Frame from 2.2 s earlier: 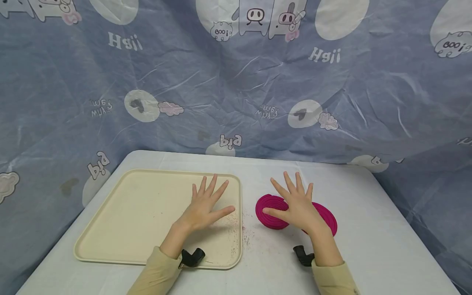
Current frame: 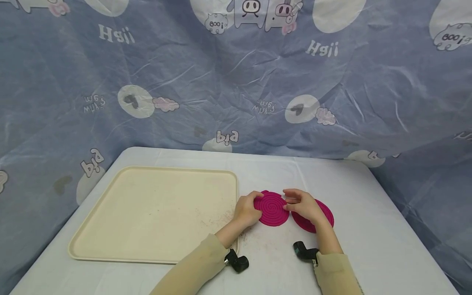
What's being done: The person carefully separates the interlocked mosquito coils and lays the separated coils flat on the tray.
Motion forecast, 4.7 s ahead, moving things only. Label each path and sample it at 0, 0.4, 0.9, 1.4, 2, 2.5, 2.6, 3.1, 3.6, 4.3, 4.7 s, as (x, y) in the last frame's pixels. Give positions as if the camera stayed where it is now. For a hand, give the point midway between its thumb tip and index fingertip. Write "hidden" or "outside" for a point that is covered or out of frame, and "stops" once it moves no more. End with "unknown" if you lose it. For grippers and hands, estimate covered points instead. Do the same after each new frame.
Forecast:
magenta spiral mosquito coil: (271, 208) (272, 208) (272, 209) (262, 202) (240, 189) (239, 188) (242, 189) (242, 186) stops
magenta spiral mosquito coil: (271, 208) (272, 208) (272, 209) (262, 202) (241, 189) stops
left hand: (265, 204) (266, 204) (268, 203) (254, 194) (229, 180) (229, 180) (231, 181) (241, 185) (241, 184) (242, 186) (243, 187)
right hand: (289, 198) (290, 201) (289, 201) (280, 193) (257, 182) (256, 184) (254, 186) (251, 184) (248, 180) (247, 186) (248, 187)

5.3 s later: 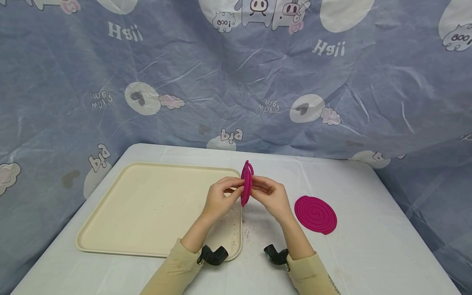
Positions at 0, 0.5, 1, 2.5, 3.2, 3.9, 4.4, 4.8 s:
magenta spiral mosquito coil: (248, 183) (249, 184) (250, 184) (254, 188) stops
right hand: (254, 185) (254, 184) (255, 184) (261, 184) (265, 182) (263, 182) (263, 183) (267, 180)

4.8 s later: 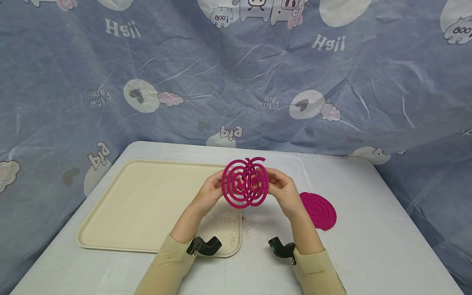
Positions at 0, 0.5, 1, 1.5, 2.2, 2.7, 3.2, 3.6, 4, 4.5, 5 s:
magenta spiral mosquito coil: (237, 184) (238, 183) (240, 186) (246, 186) (234, 185) (232, 181) (230, 175) (227, 172) (230, 178) (230, 167) (226, 166)
magenta spiral mosquito coil: (256, 184) (256, 183) (254, 184) (252, 188) (256, 188) (261, 185) (259, 179) (255, 176) (259, 181) (265, 170) (261, 167)
left hand: (242, 180) (238, 176) (243, 183) (252, 193) (238, 175) (238, 177) (235, 170) (231, 168) (233, 174) (230, 165) (225, 161)
right hand: (265, 177) (265, 177) (263, 180) (257, 184) (265, 180) (269, 177) (273, 172) (262, 180) (267, 185) (273, 175) (276, 164)

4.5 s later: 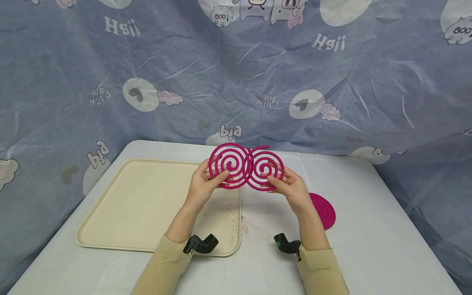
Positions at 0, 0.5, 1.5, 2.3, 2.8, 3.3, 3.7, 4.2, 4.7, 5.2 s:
magenta spiral mosquito coil: (230, 166) (226, 166) (229, 167) (233, 182) (232, 170) (238, 180) (240, 178) (238, 176) (239, 184) (232, 192)
magenta spiral mosquito coil: (265, 170) (260, 166) (265, 175) (265, 185) (263, 174) (262, 180) (262, 178) (261, 177) (264, 185) (269, 194)
left hand: (229, 165) (225, 161) (226, 159) (233, 167) (228, 165) (235, 167) (236, 171) (233, 170) (233, 172) (234, 174)
right hand: (273, 174) (276, 163) (281, 163) (275, 174) (279, 168) (277, 167) (279, 165) (278, 169) (277, 169) (274, 174)

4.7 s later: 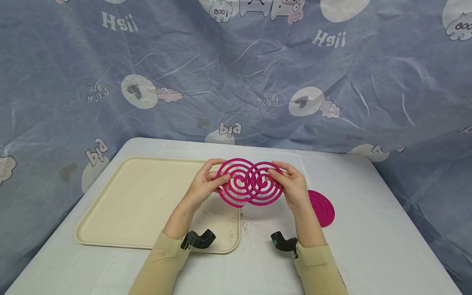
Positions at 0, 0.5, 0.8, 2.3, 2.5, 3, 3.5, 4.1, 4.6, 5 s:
magenta spiral mosquito coil: (238, 182) (231, 190) (228, 181) (194, 152) (187, 159) (186, 166) (182, 173) stops
magenta spiral mosquito coil: (264, 183) (268, 192) (268, 183) (241, 176) (236, 176) (225, 176) (223, 178) stops
left hand: (233, 170) (233, 172) (224, 166) (191, 158) (186, 164) (177, 170) (172, 174) (170, 179) (174, 173) (207, 164)
right hand: (277, 167) (273, 171) (282, 165) (260, 166) (255, 166) (244, 166) (241, 169) (239, 168) (249, 162) (283, 161)

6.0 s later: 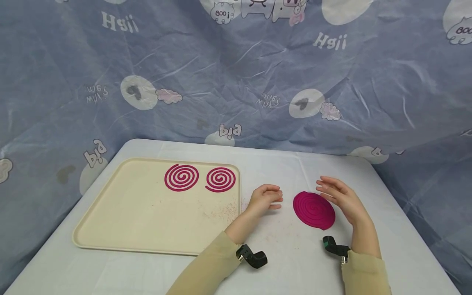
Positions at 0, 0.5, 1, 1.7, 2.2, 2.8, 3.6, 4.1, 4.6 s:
magenta double mosquito coil disc: (314, 211) (314, 211) (314, 210) (316, 207) (290, 194) (258, 174) (248, 176) (247, 177) (247, 181)
left hand: (286, 192) (300, 199) (304, 203) (303, 203) (281, 190) (247, 172) (249, 174) (248, 175) (249, 179)
right hand: (327, 182) (342, 192) (340, 201) (337, 195) (314, 185) (275, 173) (260, 174) (258, 172) (256, 179)

